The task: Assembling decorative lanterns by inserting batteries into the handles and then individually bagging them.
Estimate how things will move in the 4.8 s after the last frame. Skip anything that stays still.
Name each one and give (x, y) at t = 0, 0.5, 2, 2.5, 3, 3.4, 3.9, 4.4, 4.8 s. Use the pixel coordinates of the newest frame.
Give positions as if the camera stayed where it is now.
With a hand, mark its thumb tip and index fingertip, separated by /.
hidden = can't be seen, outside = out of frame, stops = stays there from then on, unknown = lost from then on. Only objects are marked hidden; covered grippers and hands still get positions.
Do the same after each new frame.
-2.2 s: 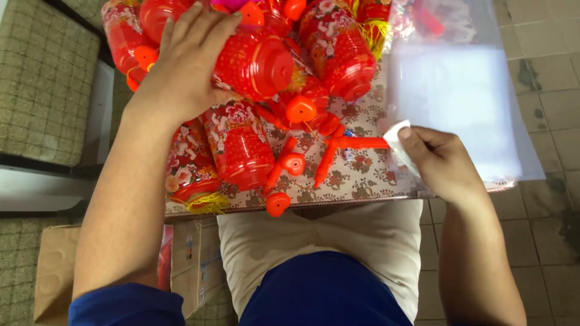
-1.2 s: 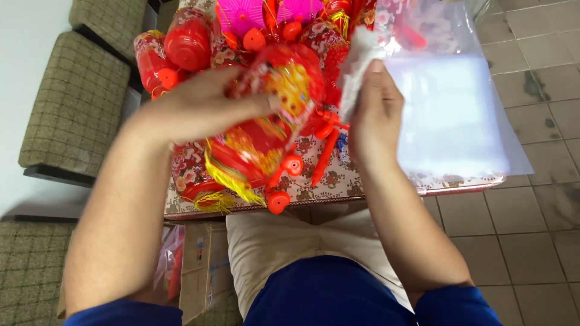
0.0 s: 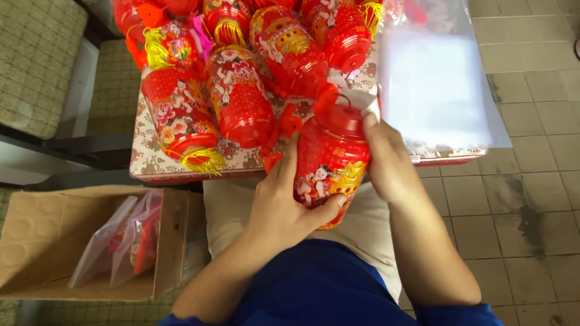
red printed lantern with yellow tassel: (332, 163) (328, 189) (334, 142) (333, 142) (328, 138) (332, 133) (317, 129) (343, 120) (331, 127)
white tissue: (364, 104) (368, 140) (367, 171) (375, 167) (377, 158) (378, 151) (380, 143) (388, 130) (368, 132)
left hand: (341, 198)/(296, 131) (323, 211)/(303, 152) (342, 192)/(299, 117) (342, 169)/(301, 115) (334, 160)/(308, 108) (344, 163)/(300, 108) (331, 156)/(292, 104) (317, 143)/(302, 103) (343, 144)/(309, 103)
right hand: (368, 115)/(341, 119) (354, 152)/(343, 131) (322, 198)/(354, 148) (329, 201)/(354, 158) (331, 213)/(336, 167) (335, 202)/(347, 176) (375, 156)/(363, 161) (359, 161)/(376, 121) (364, 154)/(372, 120)

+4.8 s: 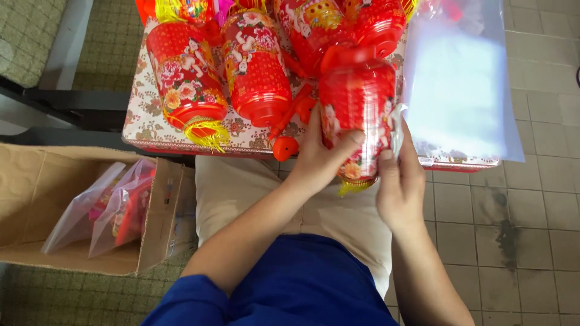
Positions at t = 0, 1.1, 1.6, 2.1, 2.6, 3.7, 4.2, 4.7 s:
red printed lantern with yellow tassel: (357, 116) (355, 143) (343, 120) (382, 109) (378, 122) (381, 100) (365, 98) (359, 69)
white tissue: (397, 127) (379, 91) (377, 99) (414, 115) (392, 80) hidden (318, 70) (373, 112)
left hand: (371, 136)/(333, 87) (362, 172)/(326, 100) (346, 154)/(312, 94) (360, 144)/(328, 79) (379, 177)/(345, 87) (366, 124)/(338, 78) (360, 129)/(336, 66) (364, 119)/(327, 31)
right hand: (389, 150)/(403, 115) (394, 128)/(392, 90) (369, 146)/(390, 99) (392, 160)/(427, 111) (397, 107)/(406, 62) (421, 89)/(382, 80) (430, 70)/(367, 63) (388, 97)/(366, 78)

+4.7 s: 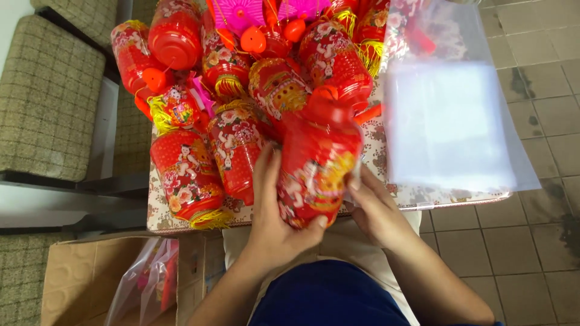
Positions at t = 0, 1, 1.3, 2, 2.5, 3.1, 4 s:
red printed lantern with yellow tassel: (318, 163) (315, 187) (255, 149) (217, 96) (198, 91) (181, 111) hidden
white tissue: (356, 172) (352, 140) (352, 154) (352, 163) stops
clear plastic bag: (453, 100) (453, 100) (453, 100) (453, 100) (458, 95) (438, 89) (346, 260)
left hand: (325, 218)/(275, 151) (313, 246)/(272, 173) (263, 221)/(201, 151) (222, 150)/(190, 75) (198, 134)/(165, 65) (156, 120)/(130, 79) outside
right hand: (352, 180)/(335, 153) (362, 183)/(352, 127) (368, 159)/(356, 132) (364, 136)/(411, 95) (406, 119)/(409, 110) (452, 179)/(451, 155) (425, 284)/(415, 283)

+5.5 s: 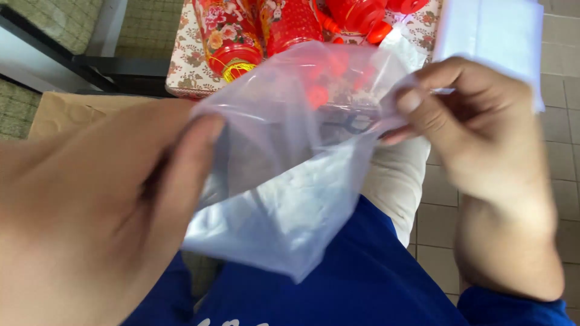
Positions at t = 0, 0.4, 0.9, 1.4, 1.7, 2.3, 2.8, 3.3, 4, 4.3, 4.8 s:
clear plastic bag: (295, 158) (242, 143) (270, 143) (293, 148) (324, 136) (301, 151) (316, 166) (288, 108) (289, 100) (287, 83) (307, 67)
left hand: (245, 121)/(222, 156) (276, 164)/(275, 175) (349, 164)/(336, 175) (389, 193)/(375, 212) (370, 222)/(365, 229) (345, 219)/(385, 132) (327, 171)/(339, 124) (263, 106)/(269, 78) (250, 86)/(266, 92) (247, 72)/(267, 74) (268, 58)/(278, 61)
right hand: (399, 103)/(399, 100) (345, 123)/(344, 125) (359, 143)/(346, 154) (276, 121)/(253, 131) (270, 146)/(256, 104) (275, 160)/(263, 133) (316, 169)/(292, 157) (336, 135)/(309, 93) outside outside outside

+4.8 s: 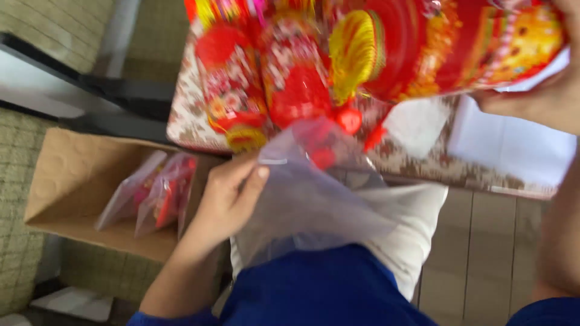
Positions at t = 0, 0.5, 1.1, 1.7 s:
red printed lantern with yellow tassel: (462, 45) (455, 146) (414, 185) (374, 216)
clear plastic bag: (304, 199) (333, 207) (344, 217) (331, 232)
left hand: (264, 170)/(277, 160) (291, 169)/(297, 172) (323, 175)/(308, 191) (342, 181)/(344, 184)
right hand: (466, 90)/outside (462, 173)/(476, 111) (446, 215)/(424, 160) (422, 227)/(379, 210)

